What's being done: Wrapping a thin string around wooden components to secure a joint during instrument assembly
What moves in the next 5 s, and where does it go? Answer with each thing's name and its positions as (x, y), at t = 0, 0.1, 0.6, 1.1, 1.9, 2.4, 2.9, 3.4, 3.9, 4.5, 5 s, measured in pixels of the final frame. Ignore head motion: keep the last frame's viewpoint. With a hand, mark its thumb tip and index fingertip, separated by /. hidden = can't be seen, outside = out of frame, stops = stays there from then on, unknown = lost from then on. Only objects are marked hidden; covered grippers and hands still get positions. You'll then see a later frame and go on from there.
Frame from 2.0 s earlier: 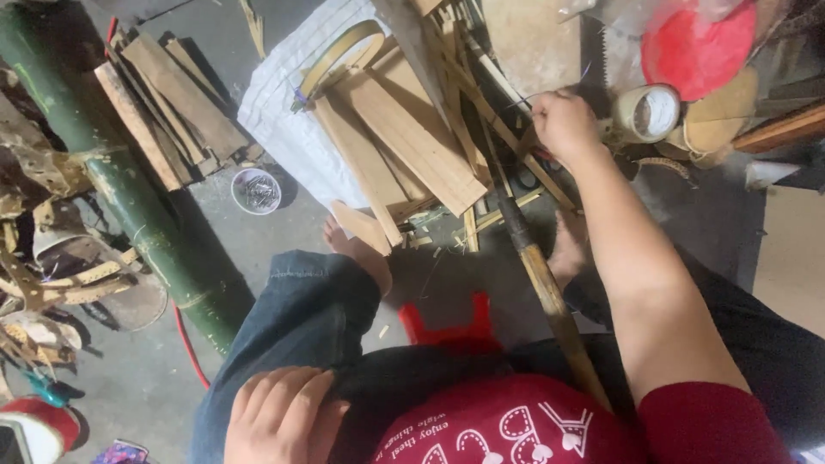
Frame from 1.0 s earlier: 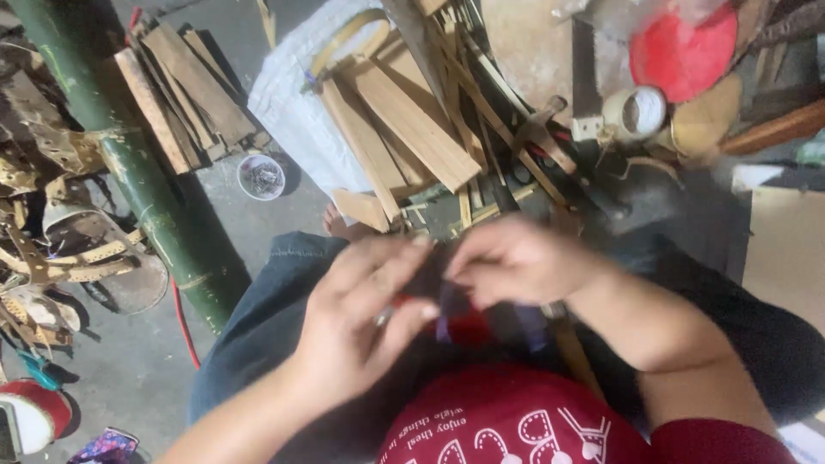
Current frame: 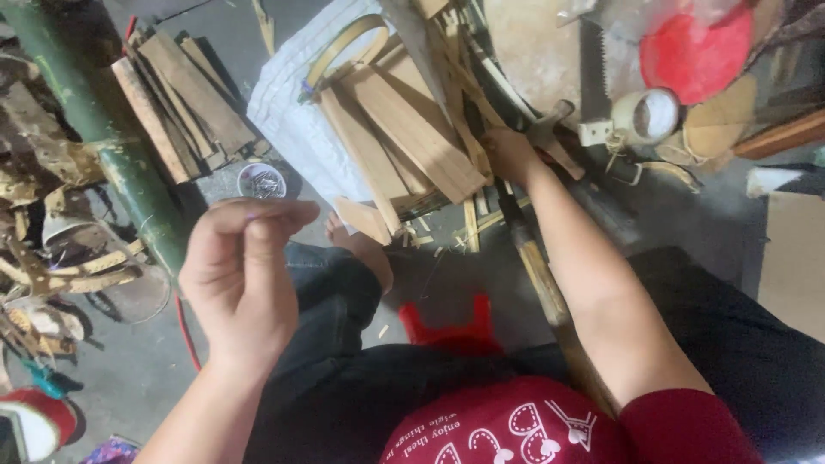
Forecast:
thin purple string: (251, 222) (255, 211) (351, 219) (353, 184) (382, 212) (385, 212) (388, 212) (375, 154) (375, 126) (332, 108) (325, 131)
thin purple string: hidden hidden (525, 163) (449, 201) (408, 210) (406, 218) (471, 333) (383, 154) (392, 141) (372, 152) (434, 205)
left hand: (261, 223)/(277, 217) (266, 215)/(283, 213) (359, 220)/(360, 229) (347, 194)/(366, 184) (388, 228)/(392, 199) (392, 220)/(396, 212) (399, 226)/(400, 224) (392, 157)/(396, 166) (381, 140)/(386, 146) (346, 111)/(350, 119) (329, 131)/(331, 142)
right hand: (481, 152)/(478, 152) (489, 145)/(487, 156) (552, 149)/(539, 148) (444, 155)/(429, 164) (403, 210)/(395, 206) (402, 220)/(402, 219) (412, 209)/(407, 209) (390, 172)/(380, 158) (403, 135)/(395, 142) (376, 162)/(378, 163) (366, 82)/(374, 78)

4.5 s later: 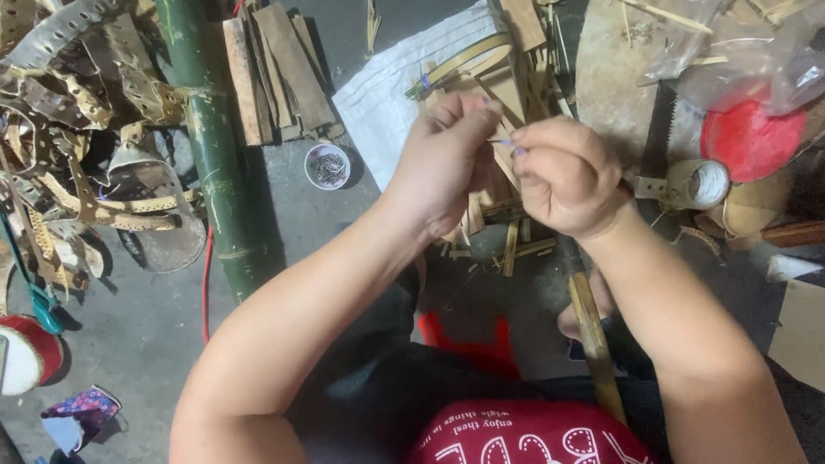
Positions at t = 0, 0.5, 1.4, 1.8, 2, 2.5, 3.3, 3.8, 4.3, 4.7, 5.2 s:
thin purple string: (487, 103) (515, 116) (534, 135) (530, 151) (530, 154) (527, 174) (532, 182) (537, 178) (526, 177) (550, 189) (543, 193)
thin purple string: (516, 150) (562, 209) (584, 233) (602, 260) (599, 263) (603, 273) (541, 182) (643, 281) (547, 176) (550, 179) (552, 183)
left hand: (499, 108)/(499, 116) (519, 117)/(516, 127) (524, 134)/(542, 127) (531, 159)/(521, 158) (528, 163)/(549, 144) (524, 171)/(511, 189) (523, 183)/(492, 149) (529, 194)/(500, 193) (519, 150)/(524, 137) (553, 192)/(550, 185) (541, 181)/(538, 195)
right hand: (519, 159)/(515, 161) (535, 86)/(542, 85) (546, 110)/(545, 102) (544, 140)/(545, 142) (540, 150)/(530, 143) (533, 172)/(540, 157) (539, 188)/(539, 186) (545, 178)/(549, 165) (563, 159)/(554, 172) (566, 172)/(559, 193) (562, 182)/(557, 194)

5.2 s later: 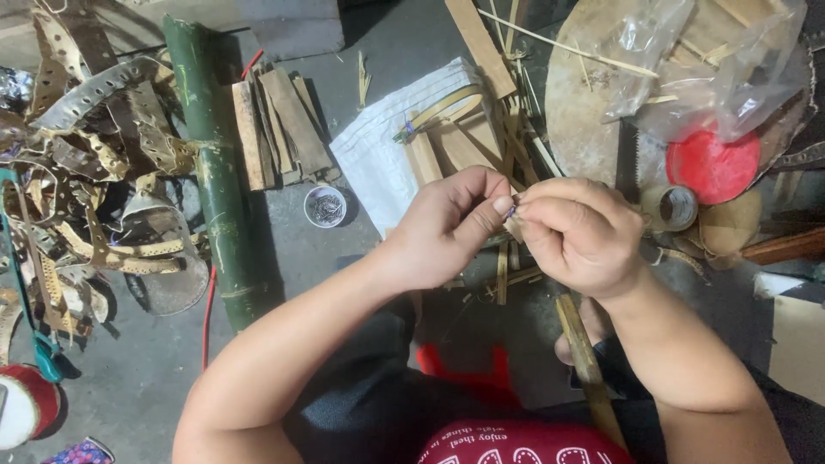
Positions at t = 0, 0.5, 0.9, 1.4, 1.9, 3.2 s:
thin purple string: (511, 210) (502, 200) (508, 229) (495, 209) (400, 241) (506, 294)
thin purple string: (517, 201) (515, 205) (515, 231) (527, 301) (543, 397) (525, 312)
left hand: (508, 200)/(508, 212) (489, 182)/(491, 194) (499, 208)/(495, 178) (501, 218)/(482, 200) (524, 411)/(457, 383) (506, 315)/(445, 296)
right hand: (524, 199)/(521, 210) (532, 207)/(522, 214) (522, 225)/(510, 226) (537, 219)/(522, 217) (550, 388)/(588, 395) (528, 309)/(578, 321)

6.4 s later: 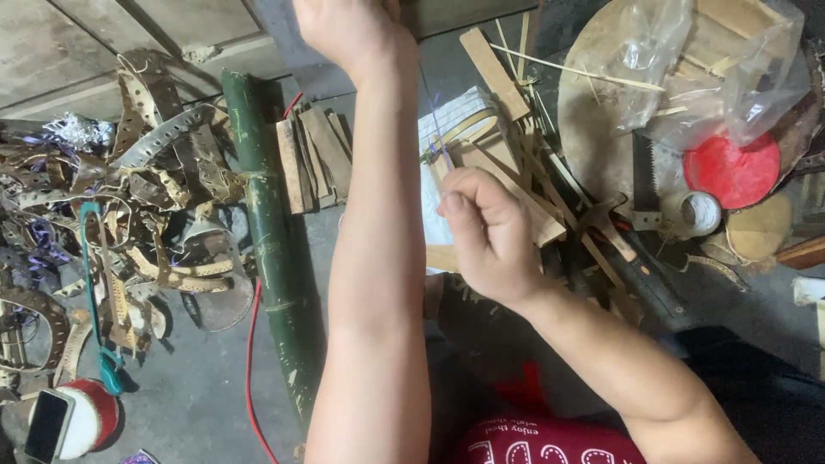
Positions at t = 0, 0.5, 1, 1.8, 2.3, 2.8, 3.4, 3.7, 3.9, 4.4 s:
thin purple string: (436, 119) (471, 136) (497, 148) (471, 181) (470, 187) (466, 164) (445, 158) (442, 159) (438, 157) (441, 164)
thin purple string: (447, 160) (511, 207) (562, 244) (536, 257) (524, 254) (498, 230) (486, 231) (480, 227) (481, 231) (493, 245)
bamboo hoop with purple binding: (462, 131) (462, 131) (462, 131) (479, 139) stops
left hand: outside (541, 73)/(517, 83) (388, 99)/(382, 115) (439, 156)/(446, 156) (436, 155)/(436, 159) (432, 151)/(436, 151) (433, 153)/(437, 149) (433, 154)/(436, 148) (432, 152)/(428, 148) (434, 152)/(429, 149)
right hand: (452, 196)/(450, 218) (569, 163)/(594, 119) (516, 173)/(507, 171) (490, 189)/(485, 191) (491, 184)/(483, 179) (477, 166)/(473, 169) (454, 161)/(449, 159) (451, 164)/(444, 163) (448, 166)/(444, 165) (449, 181)/(447, 182)

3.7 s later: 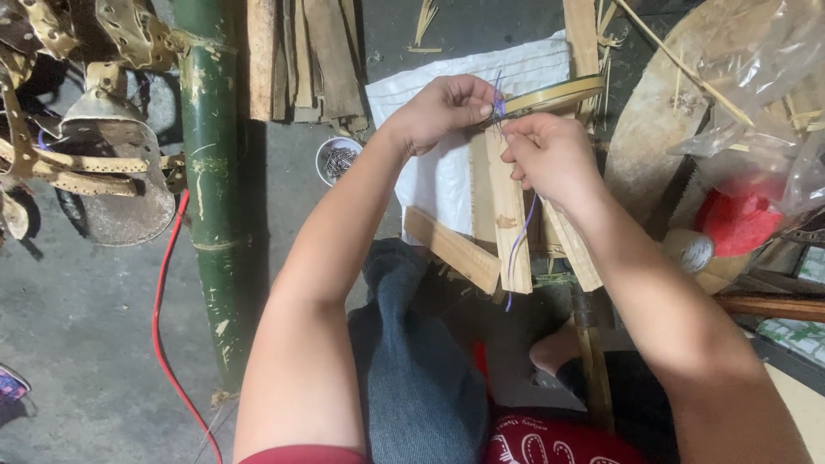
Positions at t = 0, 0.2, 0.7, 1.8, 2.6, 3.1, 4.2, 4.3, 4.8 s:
thin purple string: (501, 125) (502, 124) (502, 136) (502, 140) (508, 117) hidden (497, 135) (507, 122) (498, 97)
thin purple string: (521, 236) (523, 244) (534, 267) (543, 271) (574, 228) hidden (484, 155) (486, 139) (494, 70)
bamboo hoop with purple binding: (550, 97) (553, 99) (557, 107) (562, 106) (570, 104) hidden (557, 114) (557, 114) (542, 119)
left hand: (491, 112)/(497, 105) (495, 114)/(493, 106) (501, 116)/(495, 110) (500, 110)/(496, 114) (500, 112)/(500, 117) (493, 116)/(499, 120) (497, 121)/(498, 124) (498, 126)/(497, 127) (493, 123)/(493, 130)
right hand: (515, 141)/(503, 132) (514, 146)/(503, 138) (507, 166)/(498, 160) (505, 172)/(501, 166) (522, 134)/(526, 139) (522, 129)/(508, 123) (469, 191)/(479, 199) (468, 163)/(474, 175) (494, 56)/(497, 51)

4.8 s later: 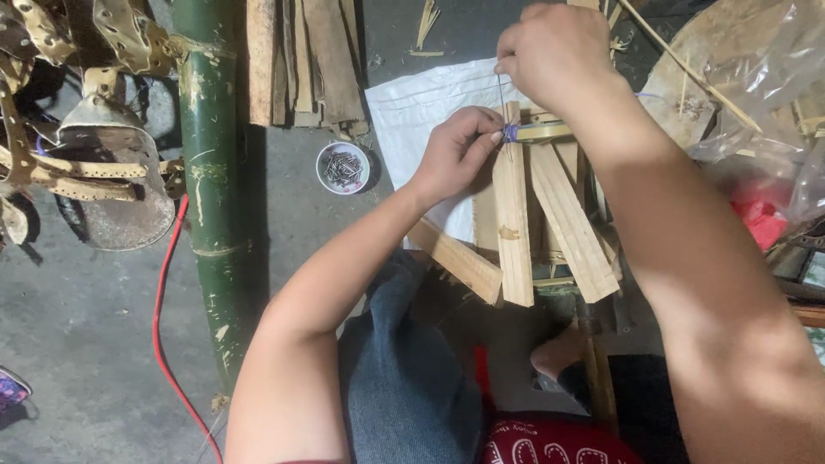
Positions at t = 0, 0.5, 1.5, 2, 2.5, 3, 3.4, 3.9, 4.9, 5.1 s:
thin purple string: (503, 106) (515, 133) (514, 130) (511, 128) (514, 127) (517, 123) (516, 124) (516, 125) (514, 139) (509, 134)
thin purple string: (499, 77) (515, 110) (516, 112) (518, 140) (507, 145) (575, 136) (649, 127) (630, 68) (501, 105) (463, 90)
bamboo hoop with purple binding: (548, 130) (547, 132) (565, 121) (562, 115) (566, 116) (568, 117) (555, 121) (539, 127) (556, 123) (560, 122)
left hand: (498, 134)/(497, 141) (503, 135)/(502, 138) (502, 131)/(502, 135) (500, 126)/(504, 124) (504, 122)/(504, 123) (509, 121)/(511, 126) (505, 127)/(506, 138) (505, 129)/(501, 138) (503, 139)/(505, 143) (503, 134)/(505, 132)
right hand: (499, 63)/(502, 59) (525, 74)/(529, 16) (532, 108)/(519, 100) (529, 142)/(524, 141) (507, 170)/(504, 169) (517, 149)/(513, 147) (517, 141)/(519, 143) (514, 90)/(515, 109) (512, 120)/(513, 115) (542, 192)/(527, 178)

